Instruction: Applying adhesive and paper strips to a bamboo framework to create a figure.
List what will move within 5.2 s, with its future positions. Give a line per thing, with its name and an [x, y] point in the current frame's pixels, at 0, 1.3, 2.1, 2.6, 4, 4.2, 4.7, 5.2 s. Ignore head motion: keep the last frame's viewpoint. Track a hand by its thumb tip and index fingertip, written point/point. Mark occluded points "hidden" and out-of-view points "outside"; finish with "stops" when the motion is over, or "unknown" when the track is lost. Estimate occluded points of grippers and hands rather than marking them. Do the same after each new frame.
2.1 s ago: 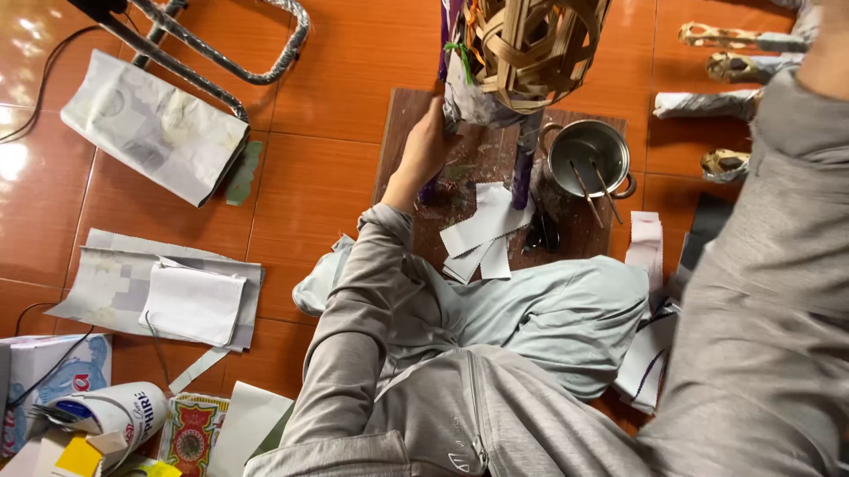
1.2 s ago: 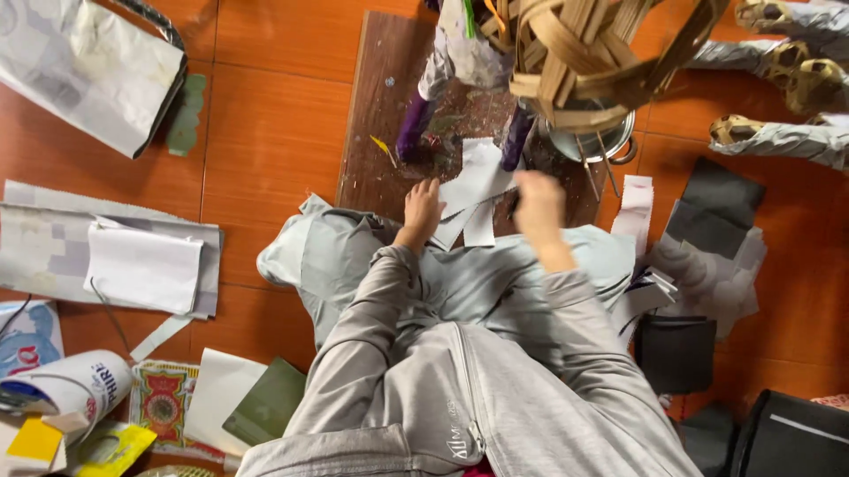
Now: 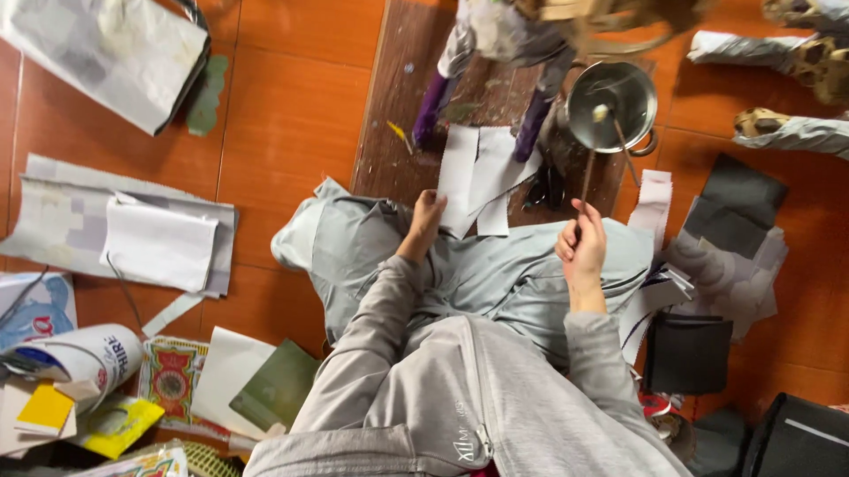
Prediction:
wooden glue brush: [590, 166] [462, 238] [458, 160] [470, 188] [585, 180] stops
purple paper strip with white back: [458, 178] [454, 154] [455, 177] [445, 196] [438, 237] [437, 238] [426, 249] [424, 249]
left hand: [446, 191]/[444, 188] [447, 191]/[461, 191] [449, 209]/[463, 207] [442, 208]/[459, 203] [452, 226]/[461, 227] [450, 222]/[461, 223] [450, 227]/[457, 224] [437, 214]/[448, 217]
right hand: [582, 214]/[571, 205] [496, 276]/[488, 259] [484, 194]/[478, 176] [497, 216]/[487, 199] [553, 206]/[557, 191] [480, 255]/[466, 235] [469, 258]/[457, 252] [460, 246]/[463, 246]

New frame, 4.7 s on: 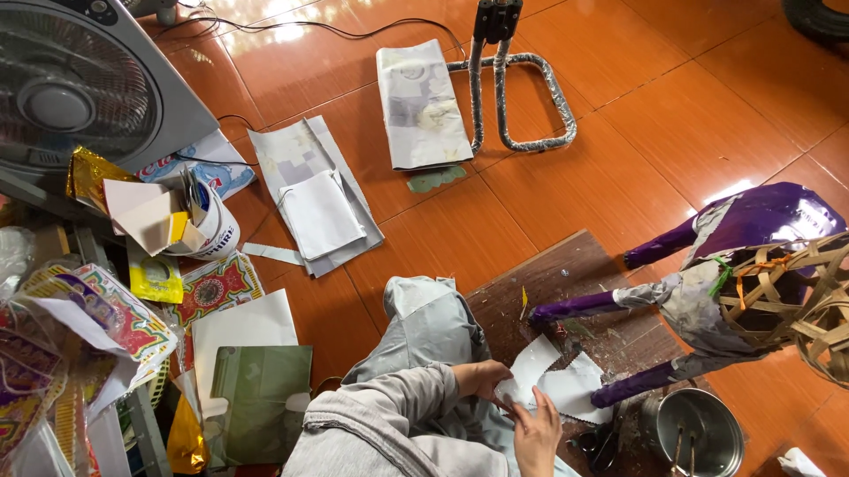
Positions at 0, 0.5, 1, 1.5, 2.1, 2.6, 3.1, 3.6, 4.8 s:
purple paper strip with white back: [528, 368] [526, 367] [546, 377] [569, 370] [625, 333] [672, 325] [685, 323] [670, 275] [650, 304]
left hand: [522, 381]/[525, 386] [522, 363]/[522, 374] [537, 367]/[543, 363] [563, 348]/[567, 341] [558, 286]/[563, 283] [614, 256]/[620, 258] [642, 247]/[650, 252] [648, 249]/[653, 251] [652, 247]/[646, 243]
right hand: [517, 417]/[513, 403] [522, 400]/[523, 404] [541, 383]/[563, 369] [569, 396]/[573, 389] [678, 388]/[681, 382] [731, 359]/[722, 353] [739, 341]/[740, 331] [736, 330]/[731, 324] [726, 317]/[746, 311]

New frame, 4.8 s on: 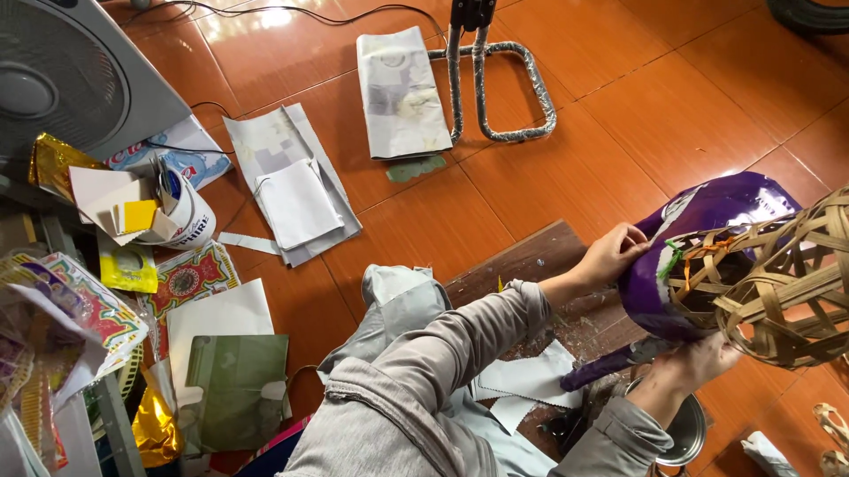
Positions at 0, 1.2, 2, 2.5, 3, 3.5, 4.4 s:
purple paper strip with white back: hidden hidden [526, 383] [526, 383] [526, 383] [534, 379] [527, 413]
left hand: [649, 244]/[643, 239] [666, 257]/[675, 240] [448, 191]/[446, 186] [461, 245]/[466, 246] [508, 363]/[511, 366] [515, 376]/[514, 390] [511, 408]/[512, 408]
right hand: [721, 314]/[740, 308] [705, 350]/[745, 311] [551, 407]/[558, 398] [497, 403]/[524, 392] [503, 424]/[519, 419] [518, 398]/[519, 397] [538, 401]/[536, 394]

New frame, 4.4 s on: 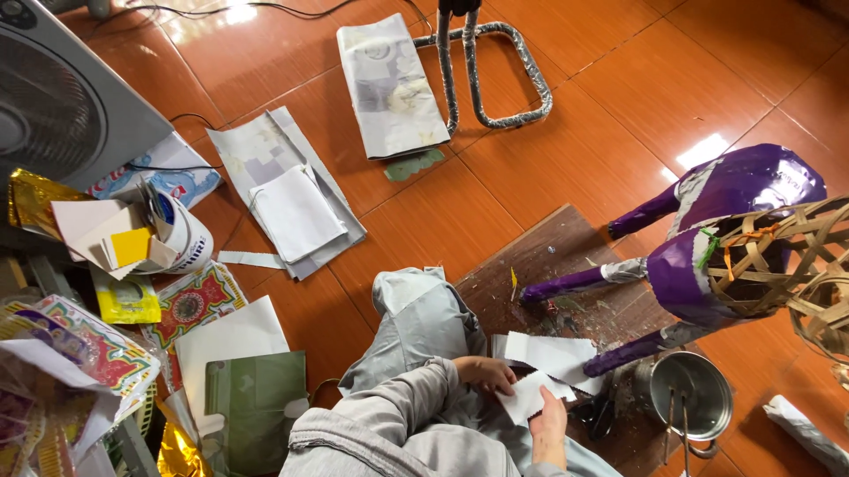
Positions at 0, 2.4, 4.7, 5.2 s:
purple paper strip with white back: [533, 395] [519, 351] [540, 342] [522, 344]
left hand: [518, 393]/[519, 392] [504, 361]/[503, 352] [537, 343]/[550, 321] [503, 355]/[508, 336]

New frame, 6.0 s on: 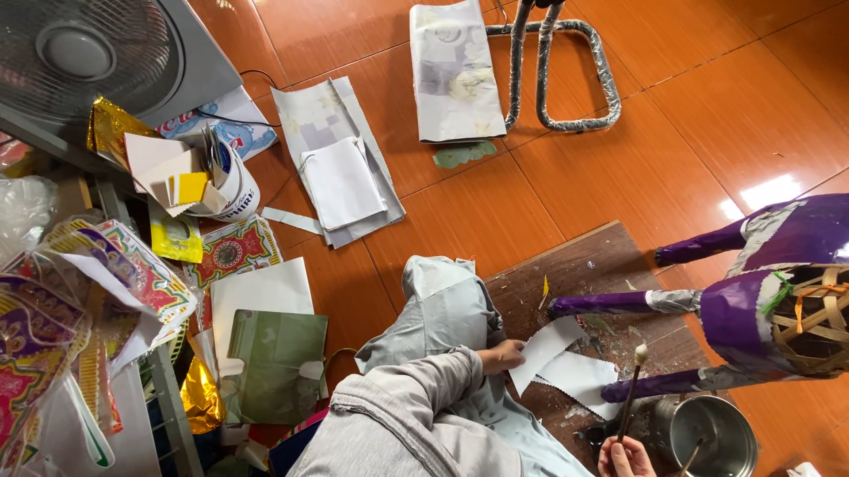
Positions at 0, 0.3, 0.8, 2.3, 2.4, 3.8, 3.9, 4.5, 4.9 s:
wooden glue brush: [630, 395] [630, 391] [624, 387] [616, 383] [616, 383] stops
right hand: [615, 442]/[614, 434] [615, 440]/[614, 433] [613, 437]/[609, 430] [607, 433]/[604, 427] stops

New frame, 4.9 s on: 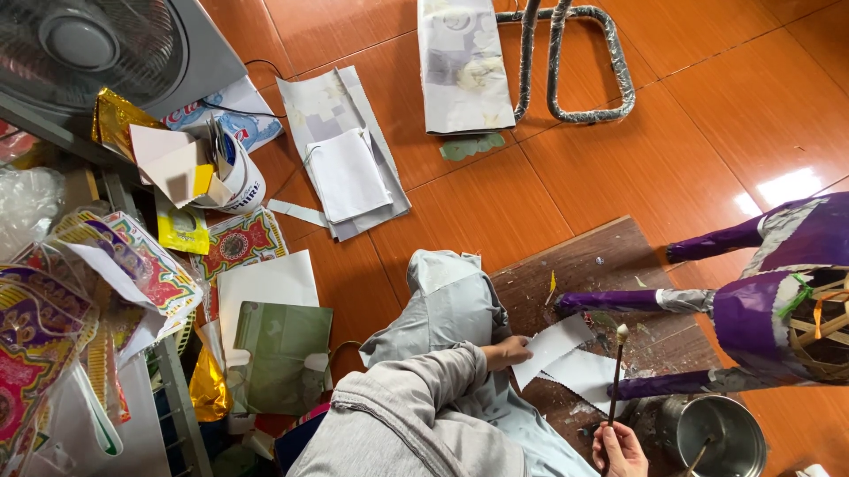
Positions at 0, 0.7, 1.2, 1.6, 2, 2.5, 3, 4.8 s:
wooden glue brush: [616, 376] [569, 370] [582, 348] [572, 363] [552, 380] [603, 364] [616, 352] hidden
purple paper strip with white back: [550, 348] [541, 349] [549, 345] [557, 343] [583, 337] [576, 343] [571, 344] [588, 367]
left hand: [532, 355]/[531, 340] [532, 357]/[545, 343] [528, 356]/[532, 346] [536, 351]/[539, 358] [557, 341]/[563, 349] [551, 345]/[556, 358] [547, 347]/[554, 358] [581, 348]/[590, 356]
right hand: [608, 427]/[604, 421] [578, 414]/[571, 410] [581, 382]/[584, 367] [570, 400]/[577, 381] [550, 421]/[552, 407] [588, 404]/[601, 380] [600, 384]/[609, 366] [587, 399]/[604, 377]

